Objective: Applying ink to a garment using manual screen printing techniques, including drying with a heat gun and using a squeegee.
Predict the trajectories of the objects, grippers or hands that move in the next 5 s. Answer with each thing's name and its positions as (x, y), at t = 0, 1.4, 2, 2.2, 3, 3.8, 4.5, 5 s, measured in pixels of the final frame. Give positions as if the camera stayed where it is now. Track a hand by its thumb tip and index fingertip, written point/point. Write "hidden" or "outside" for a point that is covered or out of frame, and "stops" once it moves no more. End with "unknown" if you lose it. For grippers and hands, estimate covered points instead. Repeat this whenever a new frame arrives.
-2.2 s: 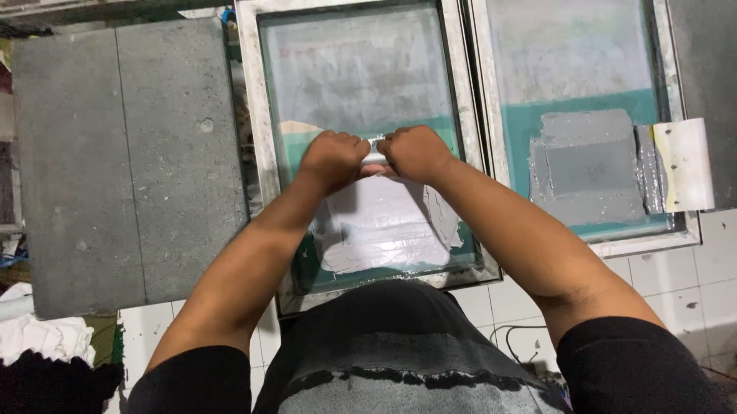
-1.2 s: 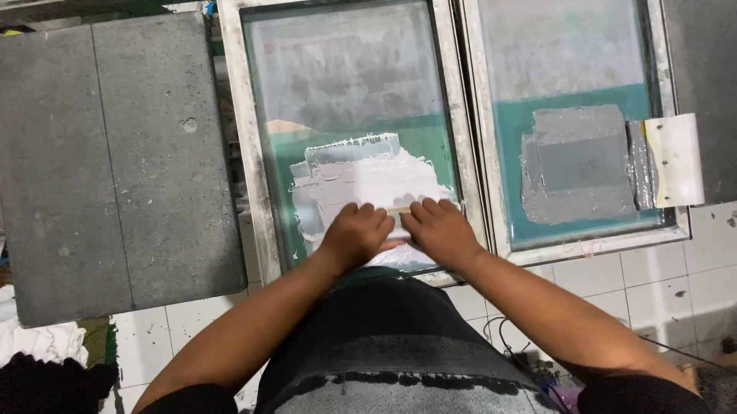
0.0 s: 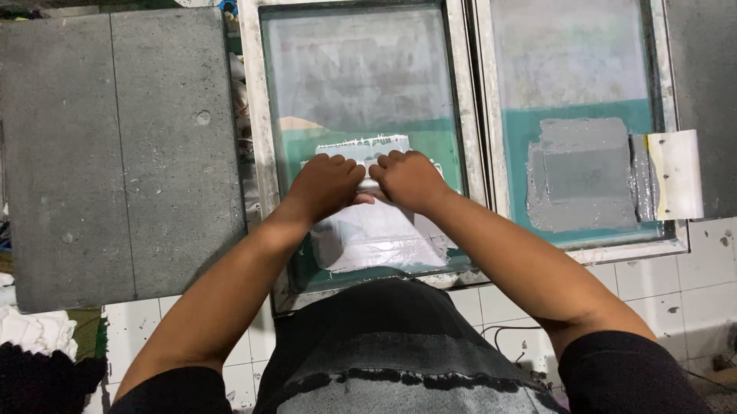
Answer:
ink-covered metal squeegee: (368, 183) (385, 243) (382, 160) (381, 154) (386, 241) (383, 197) (379, 168) (391, 229)
left hand: (372, 199)/(351, 182) (377, 254)/(362, 240) (377, 169)/(356, 156) (376, 165)/(357, 151) (381, 252)/(363, 238) (384, 211)/(361, 198) (370, 183)/(353, 168) (387, 241)/(370, 228)
right hand: (376, 193)/(383, 179) (397, 251)/(403, 236) (393, 173)/(402, 156) (389, 168)/(401, 151) (393, 251)/(402, 233) (389, 211)/(401, 192) (381, 183)/(402, 165) (397, 242)/(409, 224)

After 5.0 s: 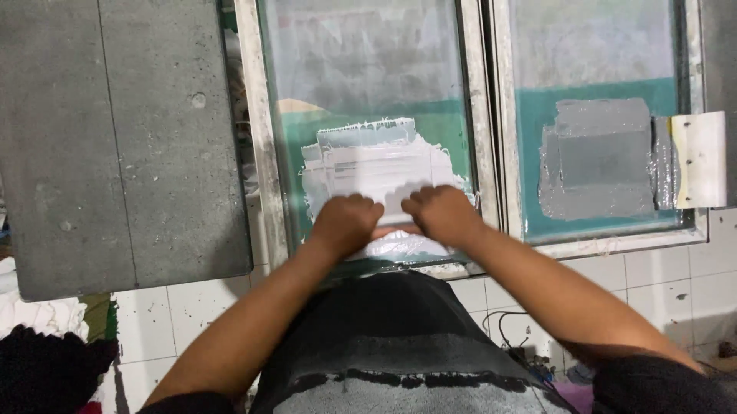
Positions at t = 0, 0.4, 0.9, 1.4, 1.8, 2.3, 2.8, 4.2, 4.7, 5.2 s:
ink-covered metal squeegee: (394, 219) (392, 193) (386, 178) (397, 233) (384, 167) (391, 209) (393, 234) (379, 188) (380, 201) (387, 222)
left hand: (389, 232)/(372, 217) (390, 214)/(367, 196) (385, 195)/(364, 181) (396, 243)/(371, 230) (377, 181)/(356, 171) (387, 221)/(368, 215) (389, 245)/(370, 231) (373, 203)/(360, 184) (377, 213)/(358, 205) (382, 232)/(367, 216)
right hand: (401, 232)/(413, 214) (402, 209)/(417, 190) (394, 196)/(409, 175) (405, 245)/(415, 223) (390, 180)/(402, 163) (403, 215)/(410, 206) (405, 247)/(410, 228) (391, 195)/(398, 185) (389, 206)/(399, 199) (398, 234)/(406, 216)

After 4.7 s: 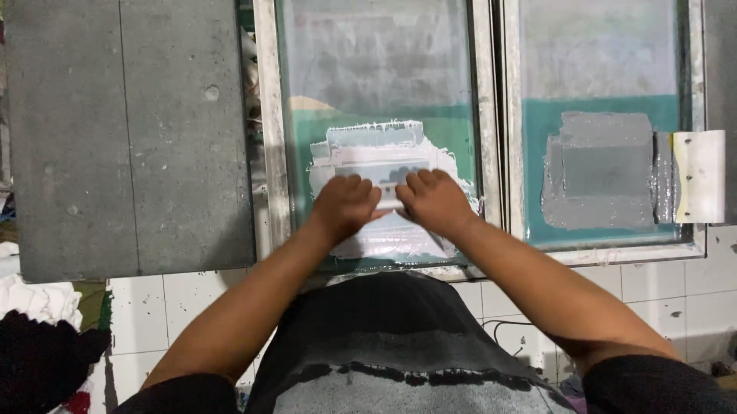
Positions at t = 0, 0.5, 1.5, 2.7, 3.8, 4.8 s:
ink-covered metal squeegee: (389, 197) (396, 218) (399, 237) (392, 190) (389, 179) (390, 182)
left hand: (386, 208)/(367, 200) (390, 227)/(376, 210) (393, 250)/(380, 231) (383, 208)/(371, 186) (387, 191)/(365, 177) (386, 194)/(366, 179)
right hand: (398, 203)/(408, 196) (406, 230)/(414, 212) (410, 246)/(415, 232) (397, 200)/(415, 187) (398, 179)/(412, 176) (400, 187)/(410, 178)

